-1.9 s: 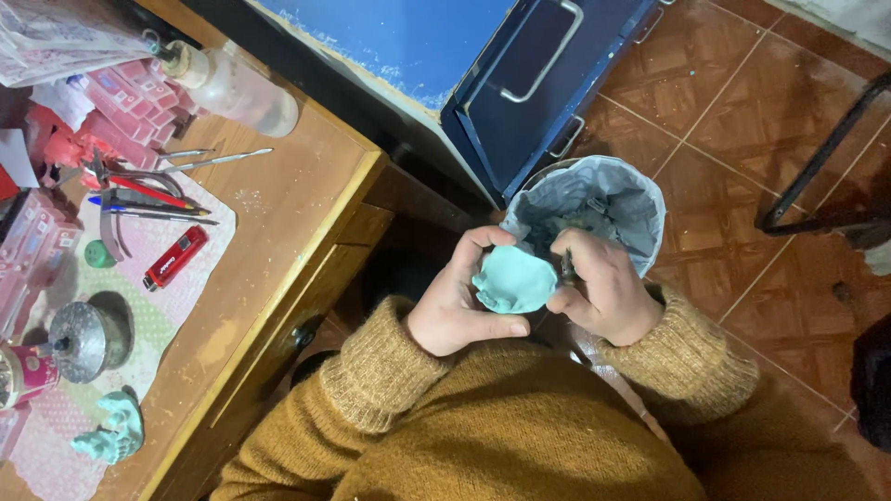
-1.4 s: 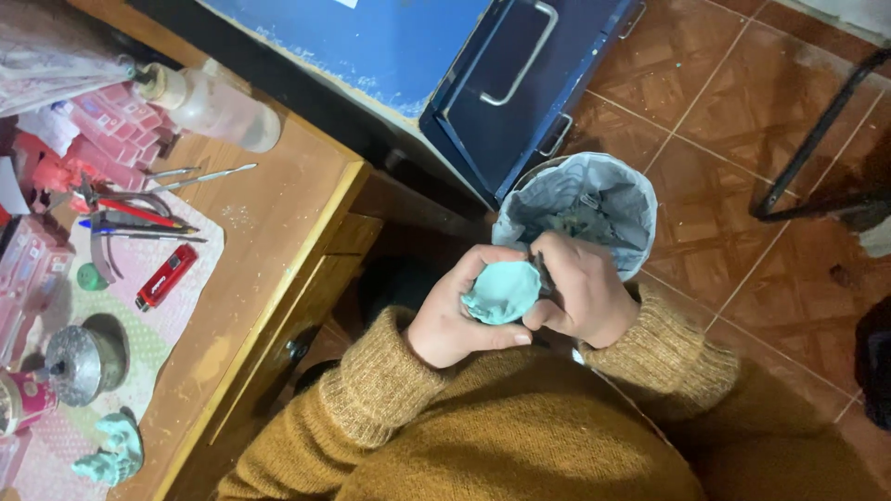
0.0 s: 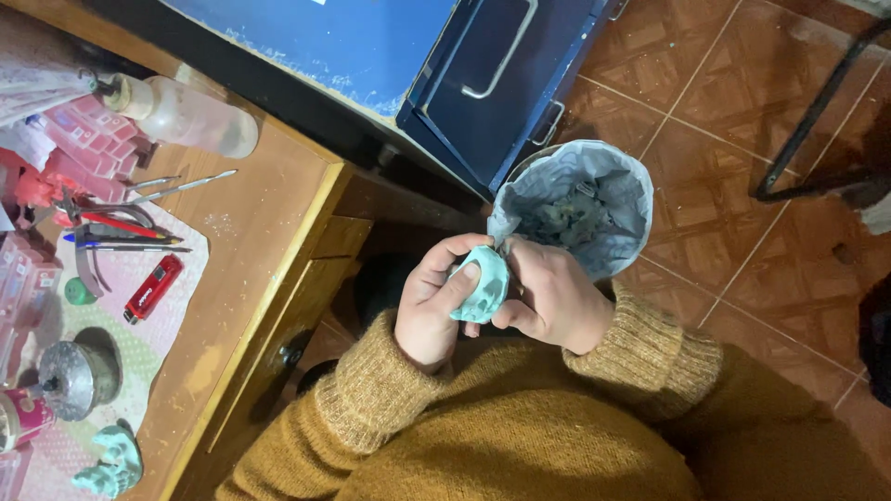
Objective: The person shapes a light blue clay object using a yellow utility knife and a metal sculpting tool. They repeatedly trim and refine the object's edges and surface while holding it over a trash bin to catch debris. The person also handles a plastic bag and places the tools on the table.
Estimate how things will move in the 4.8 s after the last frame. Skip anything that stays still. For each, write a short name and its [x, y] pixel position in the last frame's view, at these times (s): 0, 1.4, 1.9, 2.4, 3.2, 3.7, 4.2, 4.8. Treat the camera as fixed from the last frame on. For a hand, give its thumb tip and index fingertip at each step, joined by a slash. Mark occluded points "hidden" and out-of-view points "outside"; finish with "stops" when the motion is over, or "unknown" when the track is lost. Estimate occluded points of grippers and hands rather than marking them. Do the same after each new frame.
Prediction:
light blue clay mold: [479, 284] [472, 264] [483, 281] [474, 268] [471, 274] [478, 270] [462, 261] [470, 282]
yellow utility knife: [508, 262] [506, 264] [515, 264] [509, 259] [512, 260] [529, 237] [543, 219] [553, 252]
left hand: [472, 266]/[485, 241] [469, 253]/[472, 230] [478, 264]/[489, 242] [467, 251]/[473, 233] [466, 260]/[467, 237] [471, 262]/[478, 235] [464, 255]/[455, 236] [467, 285]/[472, 256]
right hand: [492, 319]/[495, 255] [488, 293]/[505, 267] [489, 320]/[506, 246] [482, 290]/[514, 250] [482, 300]/[504, 247] [493, 289]/[497, 264] [538, 241]/[548, 233] [548, 260]/[552, 243]

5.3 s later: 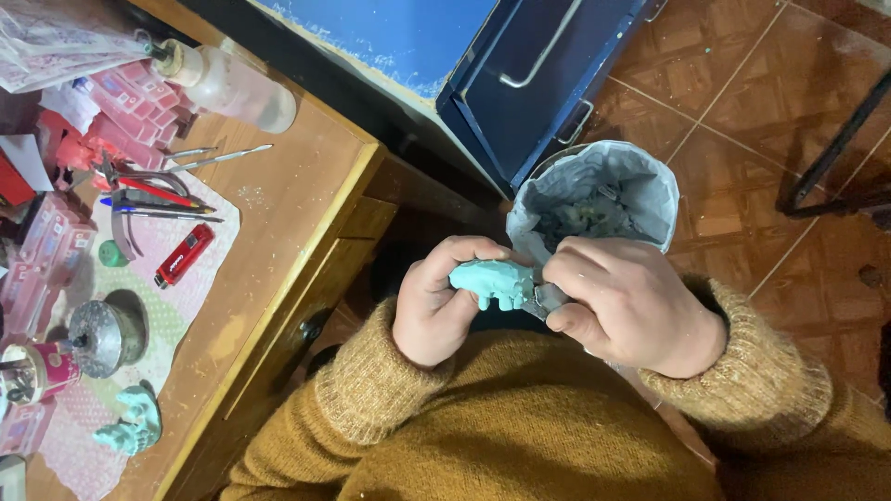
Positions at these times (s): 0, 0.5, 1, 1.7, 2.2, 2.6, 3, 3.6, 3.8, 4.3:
light blue clay mold: [493, 283] [497, 284] [493, 275] [502, 267] [393, 321] [137, 399] [124, 412] stops
yellow utility knife: [548, 296] [543, 292] [577, 227] [624, 233] [569, 210] [536, 196] [300, 355] [155, 461] [152, 449] [151, 449]
left hand: [476, 286]/[500, 254] [482, 286]/[502, 256] [496, 278]/[506, 233] [516, 325]/[495, 224] [391, 403]/[338, 300] [149, 439]/[48, 437] [123, 451]/[46, 455] [195, 488]/[171, 448] [172, 478]/[161, 480] [175, 480]/[164, 480]
right hand: [545, 324]/[560, 288] [532, 311]/[563, 290] [587, 244]/[599, 226] [618, 251]/[627, 231] [628, 200]/[642, 187] [529, 222]/[526, 189] [298, 357]/[273, 343] [85, 444]/[106, 407] [133, 451]/[128, 353] [183, 316]/[135, 247]

